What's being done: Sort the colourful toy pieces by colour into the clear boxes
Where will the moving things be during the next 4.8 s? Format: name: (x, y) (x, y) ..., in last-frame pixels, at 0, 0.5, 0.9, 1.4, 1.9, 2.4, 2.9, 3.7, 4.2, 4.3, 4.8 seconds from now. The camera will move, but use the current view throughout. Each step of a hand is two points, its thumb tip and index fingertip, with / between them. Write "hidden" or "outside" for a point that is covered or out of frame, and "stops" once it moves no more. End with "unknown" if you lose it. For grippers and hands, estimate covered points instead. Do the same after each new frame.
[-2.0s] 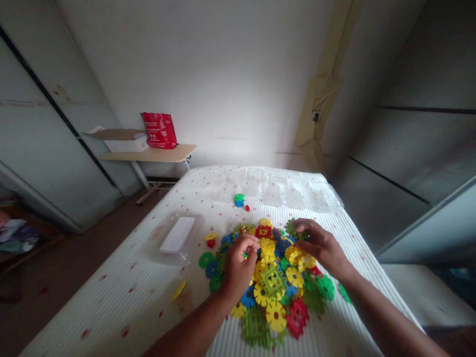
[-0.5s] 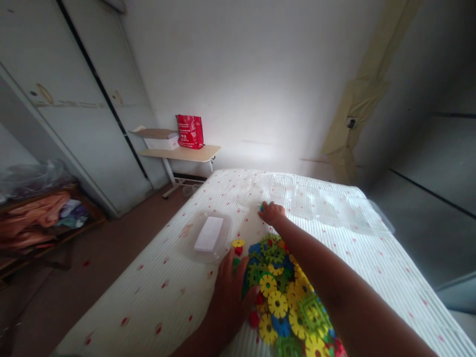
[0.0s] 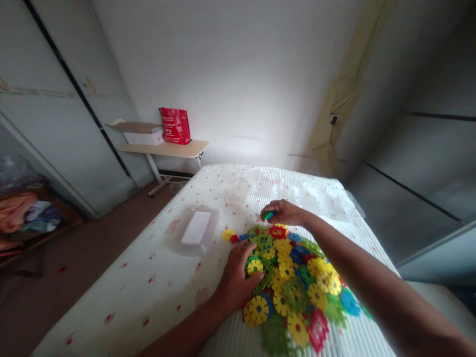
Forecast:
pile of colourful toy pieces: (289, 280) (291, 285) (286, 280) (284, 274) (282, 272) (289, 281) (284, 280) (285, 276) (294, 290) (296, 294) (303, 285)
green and blue flower discs: (269, 215) (293, 244) hidden hidden hidden hidden hidden hidden hidden hidden hidden
left hand: (256, 272)/(254, 246) (265, 266)/(269, 258) (255, 341)/(257, 269) (263, 299)/(268, 256) (273, 284)/(270, 253) (265, 268)/(283, 239) (269, 252)/(253, 227) (274, 245)/(271, 218) (299, 258)/(315, 249) (300, 266)/(322, 255) (309, 356)/(323, 304)
right hand: (270, 222)/(261, 220) (288, 246)/(277, 244) (347, 317)/(333, 259) (314, 300)/(311, 255) (296, 273)/(293, 238) (318, 256)/(305, 234) (285, 232)/(285, 224) (292, 236)/(281, 219) (323, 253)/(313, 230) (322, 254)/(314, 231) (326, 254)/(322, 232)

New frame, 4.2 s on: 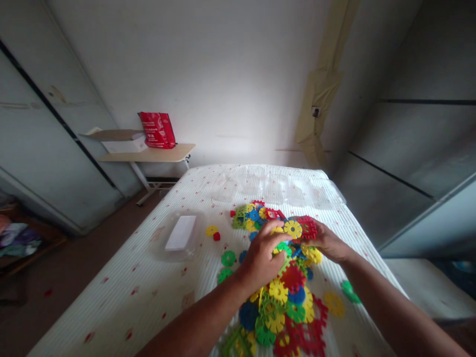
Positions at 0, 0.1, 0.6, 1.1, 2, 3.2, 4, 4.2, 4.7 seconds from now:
pile of colourful toy pieces: (279, 283) (281, 285) (288, 277) (280, 279) (270, 269) (271, 272) (279, 277) (278, 277) (274, 274)
left hand: (279, 251)/(293, 240) (281, 258)/(300, 245) (288, 344)/(299, 292) outside/(279, 295) (247, 221)/(240, 207) (260, 229)/(262, 203) (280, 299)/(279, 274) (266, 348)/(275, 283) (248, 312)/(262, 280)
right hand: (303, 243)/(294, 222) (303, 244)/(296, 222) (307, 243)/(304, 223) (319, 282)/(318, 252) (260, 220)/(263, 209) (266, 227)/(256, 208) (305, 269)/(297, 245) (321, 238)/(317, 222) (281, 237)/(279, 224)

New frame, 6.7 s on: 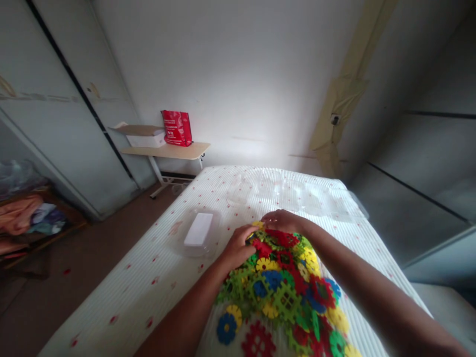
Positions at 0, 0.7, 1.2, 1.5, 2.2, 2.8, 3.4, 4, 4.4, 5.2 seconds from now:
pile of colourful toy pieces: (280, 282) (278, 279) (276, 254) (276, 249) (275, 250) (268, 255) stops
left hand: (253, 247)/(259, 228) outside/(271, 309) (269, 301)/(273, 259) (270, 281)/(271, 248) (272, 291)/(272, 255) (201, 242)/(188, 226) (209, 246)/(198, 233) (207, 247)/(198, 233) (201, 248)/(195, 234) (201, 243)/(198, 231)
right hand: (265, 225)/(261, 224) outside/(298, 326) (279, 305)/(275, 264) (277, 284)/(272, 251) (301, 297)/(302, 259) (336, 258)/(332, 242) (330, 258)/(325, 243) (328, 258)/(323, 244) (328, 258)/(323, 244) (268, 193)/(262, 191)

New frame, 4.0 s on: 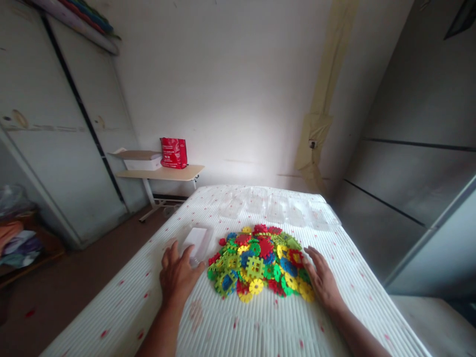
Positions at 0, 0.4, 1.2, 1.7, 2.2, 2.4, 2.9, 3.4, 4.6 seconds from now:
left hand: (199, 260)/(191, 247) (193, 260)/(188, 248) (193, 256)/(191, 245) (195, 256)/(191, 245) (193, 255)/(191, 245) (192, 255)/(191, 245) (194, 255)/(192, 245) (216, 263)/(223, 256) (235, 243)/(239, 238)
right hand: (306, 262)/(303, 251) (306, 262)/(303, 251) (255, 208)/(250, 207) (251, 216)/(248, 214) (232, 213)/(230, 214) (233, 215)/(230, 216) (231, 212)/(226, 209) (316, 241)/(310, 239) (308, 249)/(305, 245)

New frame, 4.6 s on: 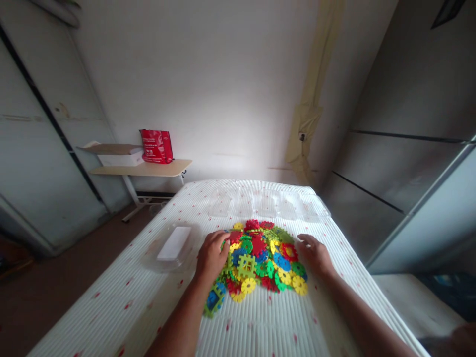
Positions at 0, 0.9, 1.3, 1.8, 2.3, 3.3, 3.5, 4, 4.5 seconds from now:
light green gear piece: (283, 235) (283, 235) (283, 235) (280, 231) (280, 231) (273, 232) (271, 232) (316, 204) (309, 215)
right hand: (300, 243)/(296, 238) (287, 245)/(286, 241) (287, 243)/(286, 242) (281, 234)/(278, 226) (284, 239)/(278, 228) (269, 237)/(272, 230) (269, 238)/(271, 230) (315, 209)/(320, 204) (310, 208)/(316, 207)

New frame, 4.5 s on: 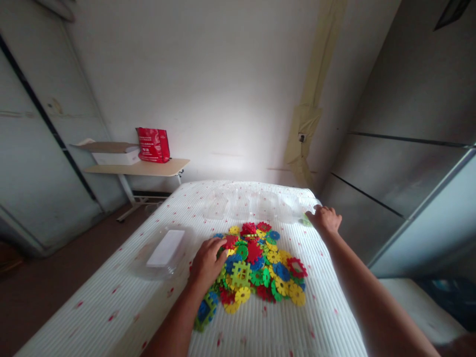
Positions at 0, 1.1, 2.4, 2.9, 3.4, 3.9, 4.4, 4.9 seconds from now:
red gear piece: (254, 252) (254, 252) (254, 252) (255, 252) (256, 251) (231, 226) (213, 199) (215, 209)
left hand: (224, 250)/(227, 242) (227, 251)/(227, 246) (249, 264)/(251, 241) (257, 262)/(255, 243) (256, 262)/(258, 239) (228, 233)/(223, 220) (214, 204)/(208, 194) (219, 227)/(218, 217)
right hand: (309, 212)/(315, 211) (275, 235)/(273, 235) (276, 237)/(273, 238) (276, 237)/(273, 238) (275, 237)/(273, 239) (275, 237)/(273, 239) (275, 237)/(273, 238) (278, 234)/(273, 236)

